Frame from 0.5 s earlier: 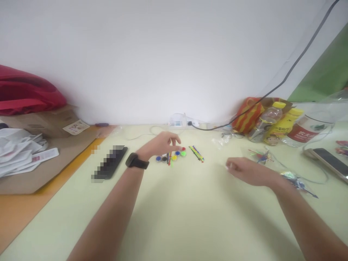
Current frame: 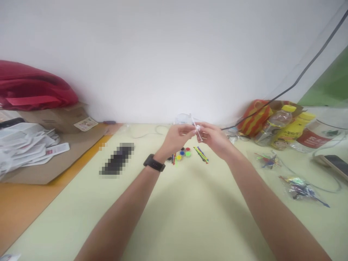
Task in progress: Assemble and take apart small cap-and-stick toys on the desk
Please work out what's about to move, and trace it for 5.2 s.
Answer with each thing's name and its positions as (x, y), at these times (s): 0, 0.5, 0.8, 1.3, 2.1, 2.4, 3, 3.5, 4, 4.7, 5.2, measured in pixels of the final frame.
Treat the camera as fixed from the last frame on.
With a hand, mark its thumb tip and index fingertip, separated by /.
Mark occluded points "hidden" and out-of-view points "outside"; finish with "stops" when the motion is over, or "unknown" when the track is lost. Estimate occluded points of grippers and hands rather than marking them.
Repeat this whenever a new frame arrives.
white cap-and-stick toy: (197, 128) (193, 129) (195, 138) (192, 160) (187, 158) stops
bunch of coloured toy sticks: (201, 154) (201, 154) (201, 154) (201, 154) (197, 154) (196, 154) (195, 154) stops
left hand: (198, 133)/(199, 131) (197, 134)/(194, 131) (197, 140)/(197, 138) (193, 164)/(193, 161) (189, 155)/(189, 148) (181, 159)/(182, 152) (177, 140)/(178, 141) (179, 143)/(176, 148) (174, 140)/(173, 145) (169, 150)/(167, 149) (170, 148)/(168, 148)
right hand: (198, 128)/(195, 126) (195, 131)/(196, 132) (196, 140)/(196, 138) (196, 150)/(193, 144) (195, 155)/(197, 153) (194, 155)/(195, 153) (193, 151)/(193, 149) (176, 167)/(177, 155) (190, 145)/(191, 143) (193, 154)/(191, 152) (193, 150)/(192, 150)

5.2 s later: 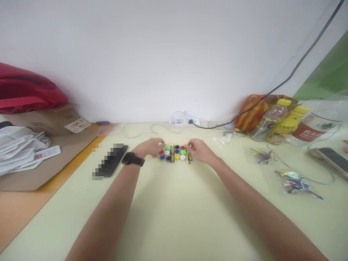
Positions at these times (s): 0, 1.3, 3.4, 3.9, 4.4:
clear plastic toy bag: (264, 157) (264, 157) (226, 153) (243, 125) hidden
left hand: (165, 147)/(164, 147) (168, 144)/(165, 144) (178, 144)/(175, 144) (180, 146)/(177, 145) (180, 146)/(178, 146)
right hand: (188, 149)/(188, 149) (228, 132)/(227, 133) (225, 142)/(232, 144) (254, 118)/(253, 116) unknown

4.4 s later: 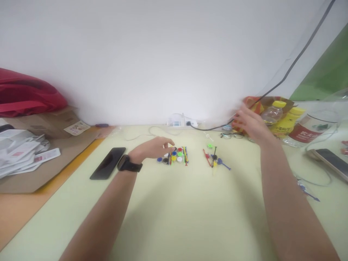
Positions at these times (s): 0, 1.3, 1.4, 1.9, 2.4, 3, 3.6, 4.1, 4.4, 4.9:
white cap-and-stick toy: (209, 138) (217, 132) (218, 132) (199, 128) (186, 128) (198, 141) (200, 146) (205, 153) stops
red cap-and-stick toy: (207, 157) (207, 157) (207, 157) (207, 157) (207, 157) (207, 157) (210, 152) (211, 150) (207, 140) (203, 139)
left hand: (176, 148)/(175, 148) (182, 149)/(182, 147) (183, 146)/(183, 145) (204, 127)/(203, 128) (190, 136)/(188, 135) (201, 142)/(199, 142) (200, 153)/(198, 152) (193, 149)/(195, 147) (206, 147)/(206, 142) (201, 143)/(204, 141)

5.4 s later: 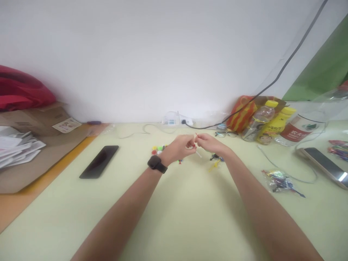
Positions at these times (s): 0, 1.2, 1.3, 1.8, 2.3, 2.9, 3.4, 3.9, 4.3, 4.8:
red cap-and-stick toy: (196, 143) (199, 150) stops
green cap-and-stick toy: hidden (209, 142) (208, 139) (195, 137) (203, 141) (205, 150) stops
black cap-and-stick toy: (215, 157) (215, 157) (215, 157) (215, 157) (215, 157) (216, 155) (212, 141) (198, 136) (203, 137) (198, 153)
left hand: (194, 149)/(193, 150) (190, 151)/(189, 150) (191, 151)/(190, 151) (197, 143)/(198, 139) (195, 154)/(192, 153) (190, 157)/(192, 152) (192, 154)/(194, 151) (199, 140)/(202, 139) (198, 158)/(200, 157) (192, 155)/(195, 154)
right hand: (197, 142)/(195, 146) (211, 145)/(209, 144) (209, 144)/(208, 143) (196, 140)/(198, 140) (201, 142)/(200, 141) (221, 158)/(217, 156) (212, 142)/(213, 143) (200, 140)/(199, 138) (200, 143)/(199, 141) (218, 164)/(213, 160)

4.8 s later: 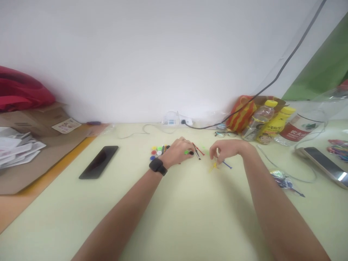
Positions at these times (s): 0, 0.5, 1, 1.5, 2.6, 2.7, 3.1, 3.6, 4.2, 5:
yellow cap-and-stick toy: (214, 165) (200, 141) (193, 137) (200, 142) (199, 152) (199, 152) (199, 152) (199, 152) (199, 152) hidden
blue cap-and-stick toy: (224, 162) (224, 162) (224, 162) (224, 162) (213, 146) (212, 144) (202, 132) (194, 137) (195, 130) (197, 147)
left hand: (192, 155)/(195, 154) (195, 149)/(196, 142) (196, 139)/(196, 138) (193, 161)/(193, 159) (192, 152)/(195, 147) (193, 152)/(194, 147) (195, 143)/(197, 138) (193, 132)/(195, 130) (194, 139)/(196, 139) (194, 160)/(197, 156)
right hand: (218, 164)/(213, 159) (200, 148)/(204, 143) (194, 139)/(194, 136) (199, 146)/(197, 144) (214, 150)/(214, 150) (214, 148)/(212, 147) (202, 134)/(201, 135) (191, 132)/(190, 136) (195, 134)/(194, 135) (196, 152)/(197, 144)

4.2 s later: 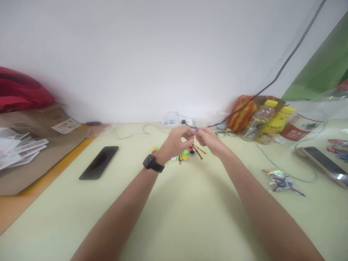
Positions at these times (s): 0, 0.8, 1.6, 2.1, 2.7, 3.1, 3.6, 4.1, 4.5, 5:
clear plastic toy bag: (279, 181) (279, 181) (279, 181) (279, 181) (279, 181) (251, 173) (233, 168) (218, 148) (217, 146) (235, 120)
black cap-and-stick toy: (198, 153) hidden (197, 155) (194, 155) (191, 155) (191, 155) hidden hidden hidden hidden
blue cap-and-stick toy: (195, 130) (198, 147) (195, 151) (194, 153) (191, 154) hidden hidden hidden hidden hidden
bunch of colourful cap-and-stick toys: hidden hidden hidden hidden hidden hidden (235, 168) (217, 152) (216, 151) (216, 158)
left hand: (194, 139)/(197, 139) (194, 160)/(197, 155) (187, 159)/(188, 151) (185, 159)/(186, 152) (184, 151)/(183, 146) (172, 137)/(172, 136) (171, 136)/(183, 128) (173, 133)/(185, 130) (172, 133)/(183, 129) (175, 129)/(182, 132)
right hand: (195, 134)/(194, 135) (196, 152)/(198, 144) (198, 156)/(196, 151) (195, 156)/(193, 152) (195, 151)/(195, 149) unknown

